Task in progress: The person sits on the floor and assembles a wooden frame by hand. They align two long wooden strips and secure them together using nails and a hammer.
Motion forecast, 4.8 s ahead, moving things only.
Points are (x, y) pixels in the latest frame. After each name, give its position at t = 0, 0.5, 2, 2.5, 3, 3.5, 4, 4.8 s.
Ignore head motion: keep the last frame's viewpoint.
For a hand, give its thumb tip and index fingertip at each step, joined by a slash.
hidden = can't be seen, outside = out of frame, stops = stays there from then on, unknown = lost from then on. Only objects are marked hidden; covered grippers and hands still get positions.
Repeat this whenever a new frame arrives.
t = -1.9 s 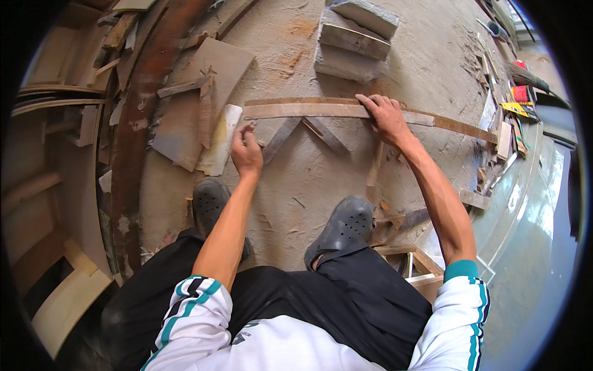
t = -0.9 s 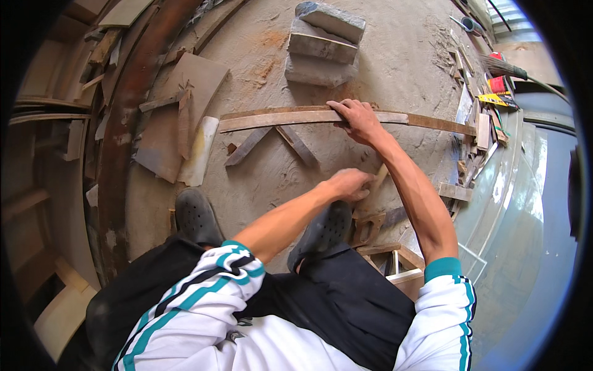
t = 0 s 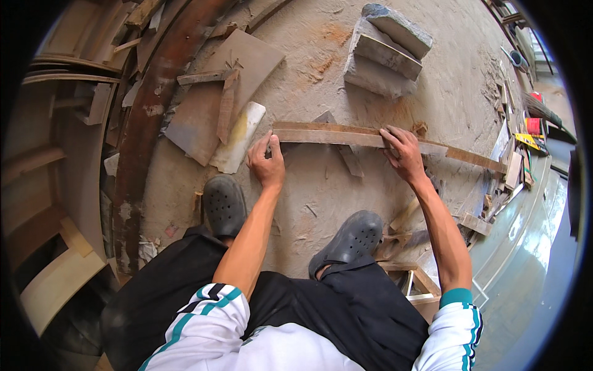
long brown wooden strip: (391, 135) (392, 135) (398, 136) (404, 140) stops
small metal nail: (311, 211) (311, 211) (311, 211) (311, 211) (311, 211) (311, 211) (311, 211) (355, 177)
left hand: (276, 137)/(271, 133) (273, 134)/(270, 131) (268, 132)/(266, 131) (269, 128)/(261, 121) (359, 145)/(353, 122) (349, 146)/(356, 120) (351, 144)/(355, 117) (357, 147)/(360, 119)
right hand: (387, 152)/(382, 129) (385, 152)/(382, 131) (380, 151)/(380, 131) (377, 150)/(377, 130) (376, 150)/(377, 130) (377, 150)/(377, 131) (351, 185)/(355, 181) (321, 210)/(323, 205)

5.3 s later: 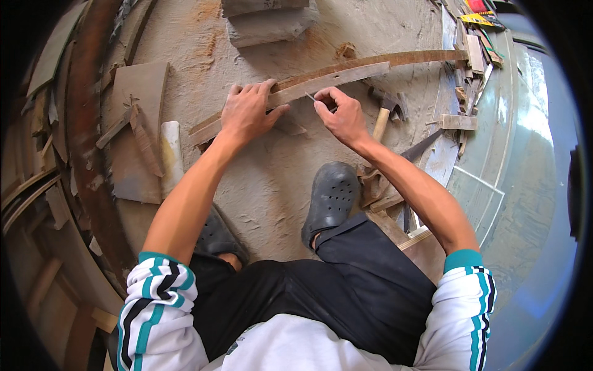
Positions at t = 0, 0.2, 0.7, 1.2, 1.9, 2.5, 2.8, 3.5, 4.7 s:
small metal nail: (311, 97) (310, 94) (316, 85) (314, 89) (309, 81) (296, 95) (290, 98) (290, 93) (292, 92)
left hand: (286, 107)/(272, 81) (283, 107)/(269, 84) (279, 110)/(265, 94) (278, 112)/(267, 92) (279, 113)/(270, 95) (281, 110)/(271, 92) (282, 109)/(272, 91) (281, 110)/(285, 91) (279, 111)/(285, 92)
right hand: (317, 103)/(317, 99) (315, 102)/(316, 98) (320, 97)/(319, 90) (320, 101)/(318, 95) (320, 93)/(313, 86) (303, 104)/(303, 97) (295, 104)/(298, 102) (294, 99)/(297, 100) (295, 97)/(298, 101)

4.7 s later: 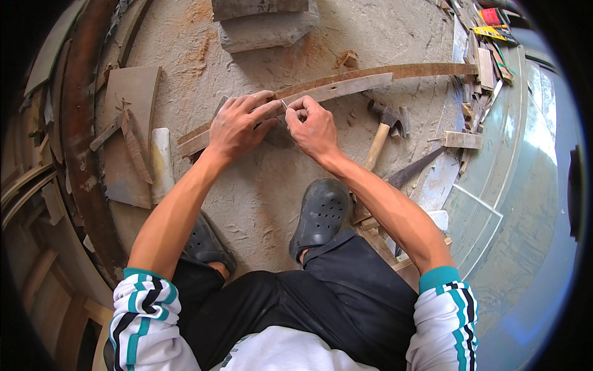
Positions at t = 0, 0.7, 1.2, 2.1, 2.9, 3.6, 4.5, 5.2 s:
shorter pale wooden strip: (283, 105) (282, 104) (282, 105) (280, 105) (279, 105) (282, 105) (240, 60) (183, 137)
left hand: (272, 122)/(278, 103) (271, 121)/(280, 103) (271, 122)/(280, 102) (270, 121)/(280, 101) (273, 120)/(281, 102) (274, 119)/(281, 101) (214, 88)/(214, 84) (172, 141)/(175, 136)
right hand: (289, 109)/(292, 112) (289, 108)/(293, 112) (289, 106)/(293, 110) (290, 113)/(296, 116) (291, 102)/(294, 105) (302, 129)/(305, 129) (262, 96)/(269, 63) (320, 83)/(323, 61)

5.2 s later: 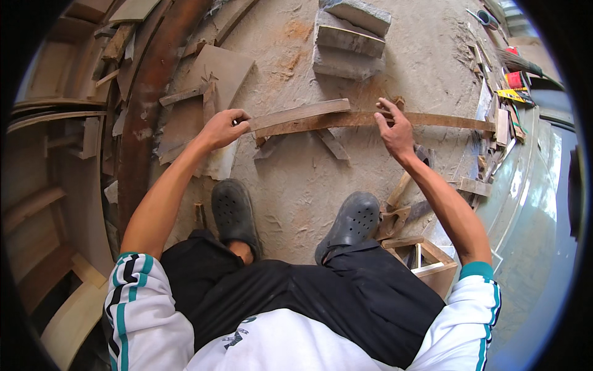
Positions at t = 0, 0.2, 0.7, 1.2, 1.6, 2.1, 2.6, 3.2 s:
shorter pale wooden strip: (257, 123) (252, 134) (254, 134) (258, 135) stops
left hand: (247, 123)/(248, 121) (245, 136)/(248, 135) (248, 134)/(249, 131) (255, 134)/(253, 133) (256, 135)/(254, 133) (257, 137)/(257, 135) (257, 136)/(254, 139) (312, 139)/(307, 117)
right hand: (377, 114)/(382, 98) (353, 126)/(360, 105) (350, 133)/(350, 110) (353, 132)/(353, 113) stops

